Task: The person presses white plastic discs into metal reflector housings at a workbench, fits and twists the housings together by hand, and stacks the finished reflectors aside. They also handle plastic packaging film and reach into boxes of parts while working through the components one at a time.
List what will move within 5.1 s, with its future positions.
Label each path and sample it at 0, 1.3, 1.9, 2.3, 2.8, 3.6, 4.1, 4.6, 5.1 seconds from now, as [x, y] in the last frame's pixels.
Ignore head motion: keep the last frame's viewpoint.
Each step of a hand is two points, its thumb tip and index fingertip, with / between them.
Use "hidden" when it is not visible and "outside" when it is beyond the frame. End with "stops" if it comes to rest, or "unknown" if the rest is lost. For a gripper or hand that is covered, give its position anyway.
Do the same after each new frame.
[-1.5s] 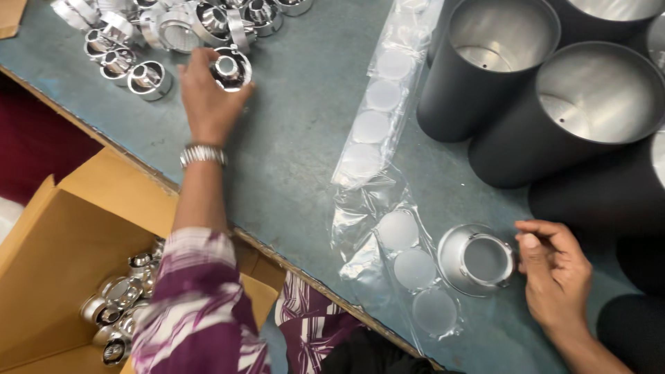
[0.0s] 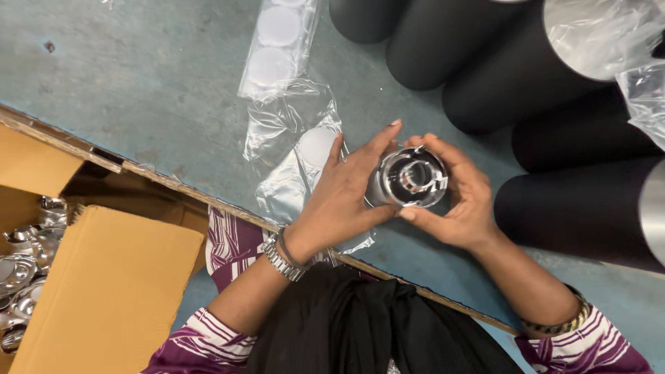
chrome reflector cup with posts: [414, 178] [401, 184] [410, 191] [410, 193] [429, 168] [334, 151] [343, 171] [361, 156] [356, 144]
silver bowl-shaped reflector housing: [390, 185] [378, 197] [410, 212] [414, 212] [413, 201] [334, 177] [346, 183] [371, 173] [365, 164]
left hand: [400, 216]/[396, 123] [389, 221]/[396, 143] [425, 223]/[415, 156] [421, 224]/[414, 153] [410, 178]/[415, 131] [370, 276]/[306, 134] [338, 290]/[335, 136] [343, 203]/[360, 129] [307, 216]/[335, 115]
right hand: [405, 209]/[430, 136] [382, 220]/[404, 149] [410, 224]/[445, 145] [402, 228]/[427, 153] [454, 244]/[447, 145] [369, 177]/[360, 126] [402, 201]/[361, 141] [425, 168]/[386, 132] [441, 147]/[389, 118]

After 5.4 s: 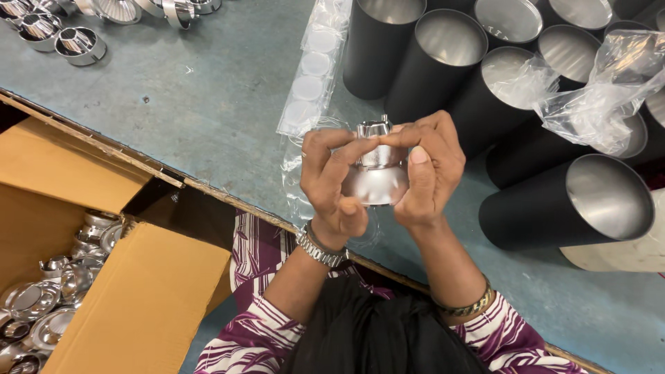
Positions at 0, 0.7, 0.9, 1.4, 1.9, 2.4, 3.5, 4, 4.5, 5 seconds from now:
chrome reflector cup with posts: [374, 145] [394, 150] [387, 150] [388, 155] [394, 146] [396, 155] hidden hidden hidden hidden
silver bowl-shaped reflector housing: [375, 184] [390, 184] [385, 186] [388, 188] [396, 180] [400, 187] hidden outside hidden hidden
silver bowl-shaped reflector housing: hidden hidden hidden hidden hidden hidden hidden hidden outside [377, 151]
left hand: [352, 200]/[371, 139] [340, 177]/[372, 135] [363, 188]/[369, 140] [371, 188]/[386, 148] [362, 173]/[380, 136] [382, 159]/[390, 139] [170, 58]/[150, 44] outside outside [346, 132]/[355, 132]
right hand: [413, 154]/[388, 137] [454, 142]/[418, 141] [439, 169]/[415, 142] [422, 163]/[400, 147] [454, 152]/[420, 139] [444, 155]/[409, 148] [400, 174]/[392, 168] [416, 195]/[409, 194] [406, 193]/[399, 194] [387, 210]/[430, 147]

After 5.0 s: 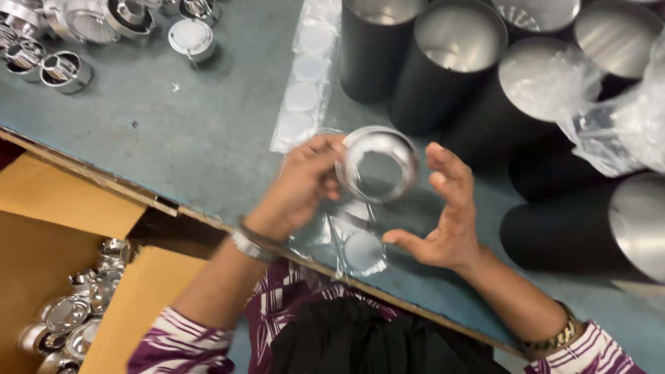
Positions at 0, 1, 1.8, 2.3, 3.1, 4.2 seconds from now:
silver bowl-shaped reflector housing: [377, 164] [420, 221] [420, 221] [420, 221] [420, 221] [427, 235]
white translucent plastic disc: [340, 182] [340, 182] [348, 173] [347, 171] [421, 213] [430, 229]
clear plastic sleeve of white discs: [327, 213] [327, 213] [332, 201] [334, 202] [333, 199] [310, 201]
left hand: [341, 147]/[351, 145] [318, 210]/[311, 190] [362, 227]/[336, 130] [364, 226]/[334, 127] [361, 228]/[334, 135] [430, 271]/[426, 184]
right hand: [388, 234]/[432, 171] [426, 231]/[451, 178] [344, 189]/[358, 154] [343, 173]/[360, 151] [446, 205]/[435, 204] [437, 213]/[436, 204]

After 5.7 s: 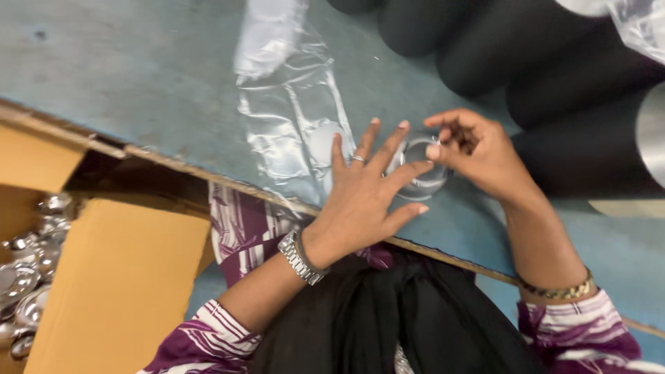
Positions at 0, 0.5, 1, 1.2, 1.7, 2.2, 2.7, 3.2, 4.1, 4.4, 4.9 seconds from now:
silver bowl-shaped reflector housing: [418, 168] [410, 173] [410, 173] [410, 173] [410, 173] [413, 180] [426, 210] [426, 214] [423, 214] [423, 213] [427, 218]
chrome reflector cup with posts: hidden hidden hidden [405, 216] [384, 248] [430, 238] [461, 218] [450, 218] [449, 218] [453, 216] [446, 216]
white translucent plastic disc: [421, 161] [419, 170] [419, 170] [419, 170] [419, 170] [416, 176] [429, 205] hidden hidden hidden hidden
right hand: [428, 153]/[426, 129] [458, 157]/[465, 130] [628, 252]/[657, 231] [422, 282]/[487, 211] [359, 283]/[419, 236] [404, 261]/[472, 228] [436, 245]/[503, 192] [423, 247]/[482, 192] [425, 252]/[483, 192] [428, 250]/[488, 189] [424, 250]/[478, 186]

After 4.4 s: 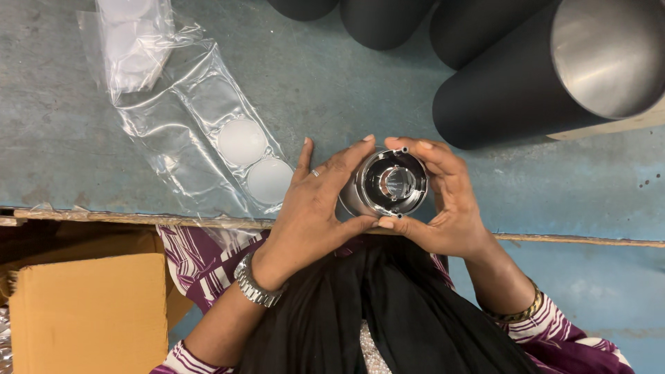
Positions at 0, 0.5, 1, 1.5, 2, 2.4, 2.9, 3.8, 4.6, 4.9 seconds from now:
silver bowl-shaped reflector housing: [366, 187] [371, 191] [393, 194] [401, 199] [395, 194] [391, 194] [358, 178] [334, 163] [354, 176] [365, 185]
chrome reflector cup with posts: [394, 183] [388, 184] [398, 180] [401, 186] [393, 178] [405, 152] [358, 133] [331, 118] [348, 129] [352, 138]
left hand: [377, 223]/[369, 139] [380, 226]/[369, 141] [414, 219]/[395, 135] [414, 221]/[401, 145] [409, 216]/[397, 132] [400, 240]/[379, 123] [380, 227]/[327, 130] [383, 198]/[317, 105] [360, 196]/[342, 111] [347, 173]/[350, 124]
right hand: [381, 223]/[418, 146] [377, 224]/[406, 147] [388, 213]/[424, 140] [395, 219]/[447, 124] [382, 222]/[411, 140] [427, 221]/[427, 107] [429, 143]/[378, 121] [371, 120]/[356, 107] [400, 137]/[370, 112] [396, 141]/[371, 122]

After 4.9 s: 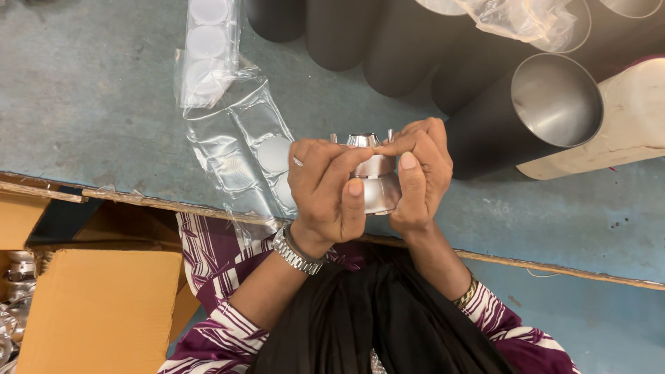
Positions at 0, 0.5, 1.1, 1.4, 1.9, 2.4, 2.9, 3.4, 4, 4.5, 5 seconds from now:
silver bowl-shaped reflector housing: [374, 193] [371, 188] [344, 189] [330, 175] [357, 184] [330, 168] [313, 173] [291, 161] [324, 148] [334, 153] [354, 180]
chrome reflector cup with posts: [367, 157] [368, 153] [346, 147] [336, 131] [355, 152] [328, 133] [310, 142] [292, 122] [310, 119] [326, 122] [350, 133]
left hand: [362, 180]/[366, 146] [307, 171]/[344, 138] [300, 170]/[314, 134] [300, 171]/[321, 123] [359, 177]/[335, 135] [298, 156]/[303, 123] [300, 165]/[290, 119] [242, 144]/[250, 101] [309, 136]/[295, 105] [325, 145]/[309, 95] [329, 163]/[322, 114]
right hand: [401, 161]/[382, 148] [422, 152]/[394, 145] [414, 151]/[362, 140] [403, 133]/[353, 123] [411, 164]/[363, 135] [386, 144]/[354, 121] [349, 138]/[323, 126] [353, 133]/[328, 138] [362, 122]/[344, 125] [371, 119]/[356, 133] [407, 146]/[365, 134]

